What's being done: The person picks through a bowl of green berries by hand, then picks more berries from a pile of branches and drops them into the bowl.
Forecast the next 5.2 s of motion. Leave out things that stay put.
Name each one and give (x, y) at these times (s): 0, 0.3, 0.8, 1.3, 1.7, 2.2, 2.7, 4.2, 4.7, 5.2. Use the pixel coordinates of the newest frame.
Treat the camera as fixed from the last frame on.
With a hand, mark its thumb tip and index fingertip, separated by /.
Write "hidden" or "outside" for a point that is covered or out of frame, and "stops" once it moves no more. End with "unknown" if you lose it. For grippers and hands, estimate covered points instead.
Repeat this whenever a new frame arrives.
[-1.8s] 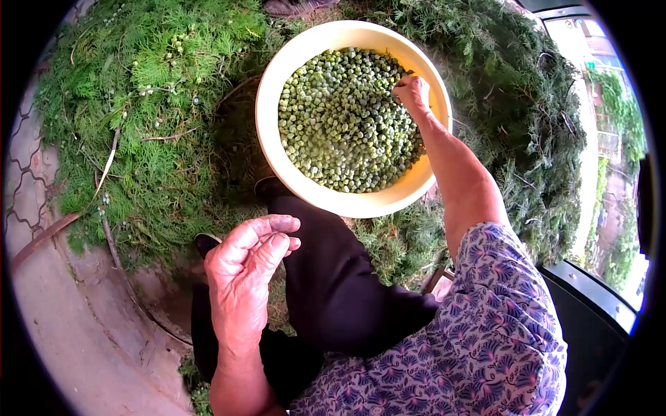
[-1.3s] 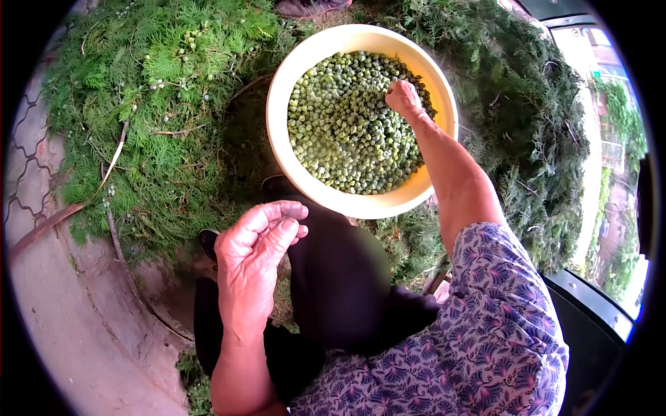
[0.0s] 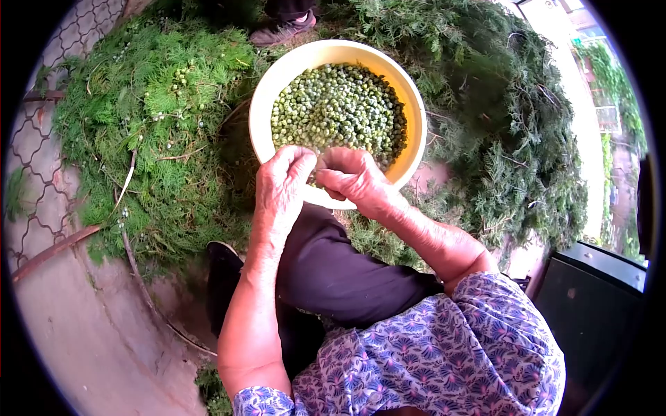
small green berry: hidden hidden hidden hidden hidden hidden hidden (313, 147) (312, 146) (289, 150)
left hand: (313, 155)/(310, 155) (295, 148)/(301, 138) (302, 159)/(310, 163) (311, 165)/(299, 142) (222, 170)/(222, 155) (202, 188)/(204, 172) (197, 201)/(202, 187) (298, 151)/(306, 142) (301, 146)/(310, 142) (297, 154)/(292, 144)
right hand: (317, 173)/(320, 179) (337, 144)/(333, 149) (334, 162)/(334, 167) (397, 230)/(385, 227) (368, 156)/(391, 128) (355, 122)/(358, 111) (299, 112)/(300, 115) (332, 144)/(327, 144) (331, 145)/(326, 148) (350, 159)/(348, 164)

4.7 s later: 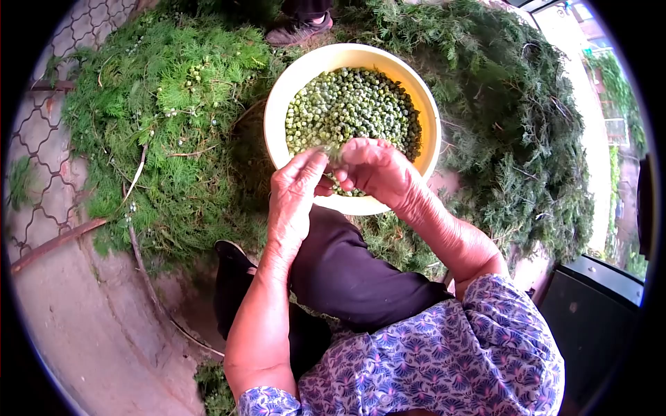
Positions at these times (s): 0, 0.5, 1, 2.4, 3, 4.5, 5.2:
small green berry: (332, 154) (308, 156) (324, 145) hidden hidden hidden hidden
left hand: (322, 153)/(329, 149) (316, 160)/(311, 150) (322, 156)/(315, 141) (226, 183)/(234, 171) (233, 181)/(239, 169) (219, 198)/(226, 189) (223, 204)/(229, 194)
right hand: (351, 153)/(346, 156) (369, 168)/(367, 173) (405, 235)/(399, 233) (330, 133)/(324, 96) (345, 168)/(342, 147) (366, 90)/(374, 74) (380, 101)/(376, 92)

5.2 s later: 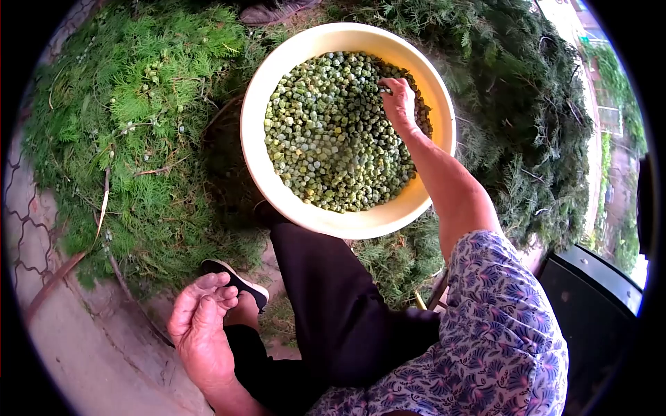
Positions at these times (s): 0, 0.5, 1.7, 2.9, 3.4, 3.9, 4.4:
small green berry: hidden (383, 93) (332, 237) hidden hidden hidden hidden
left hand: (205, 296)/(209, 277) (201, 301)/(204, 281) (338, 244)/(330, 222) (301, 270)/(301, 243) unknown
right hand: (386, 96)/(381, 84) (380, 94)/(377, 92) (348, 225)/(343, 231) (375, 195)/(366, 192) (318, 205)/(322, 181) (372, 155)/(375, 146) (378, 165)/(372, 169)

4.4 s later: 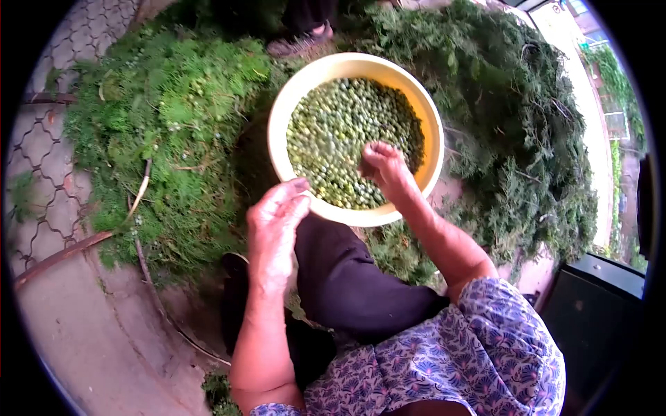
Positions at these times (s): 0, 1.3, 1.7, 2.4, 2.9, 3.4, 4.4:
left hand: (305, 196)/(304, 180) (274, 207)/(278, 197) (275, 205)/(278, 194) (296, 204)/(301, 194) (333, 188)/(325, 167) (346, 184)/(340, 169) (303, 189)/(302, 176)
right hand: (367, 149)/(363, 153) (375, 181)/(369, 180) (391, 166)/(390, 166) (394, 188)/(399, 187) (362, 163)/(362, 164) (347, 172)/(346, 177) (405, 157)/(417, 140)

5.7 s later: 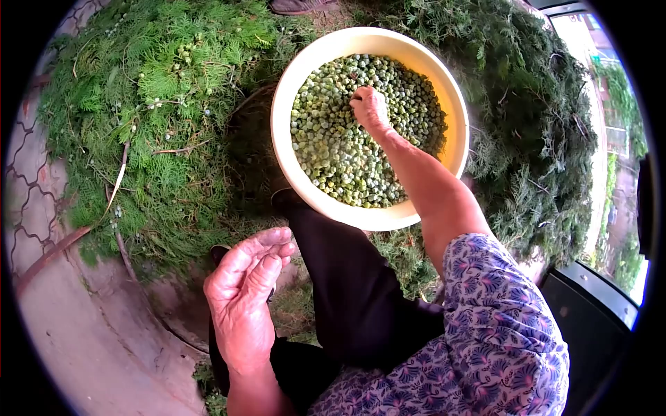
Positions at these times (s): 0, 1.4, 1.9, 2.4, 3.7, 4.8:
left hand: (271, 255)/(275, 234) (361, 203)/(359, 197) (356, 216)/(350, 197) (359, 225)/(358, 210) (362, 214)/(348, 185) (372, 229)/(366, 208)
right hand: (352, 100)/(354, 100) (396, 196)/(392, 195) (433, 150)/(432, 141) (425, 139)/(427, 137) (431, 229)/(427, 230) (450, 183)/(449, 181)

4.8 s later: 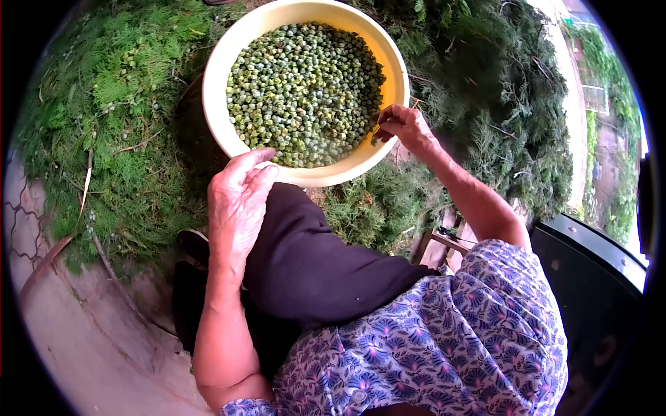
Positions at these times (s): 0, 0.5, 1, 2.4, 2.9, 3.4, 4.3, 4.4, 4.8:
left hand: (273, 169)/(269, 152) (292, 186)/(297, 167) (259, 166)/(250, 142) (281, 158)/(272, 134) (283, 162)/(278, 140) (240, 171)/(240, 157) (206, 211)/(202, 193) (205, 213)/(202, 194) (202, 208)/(205, 192)
right hand: (381, 125)/(379, 123) (330, 151)/(324, 152) (374, 164)/(372, 162) (311, 128)/(308, 132) (357, 208)/(356, 201) (273, 139)/(255, 124) (280, 69)/(278, 65) (284, 66)/(284, 65) (314, 99)/(308, 100)

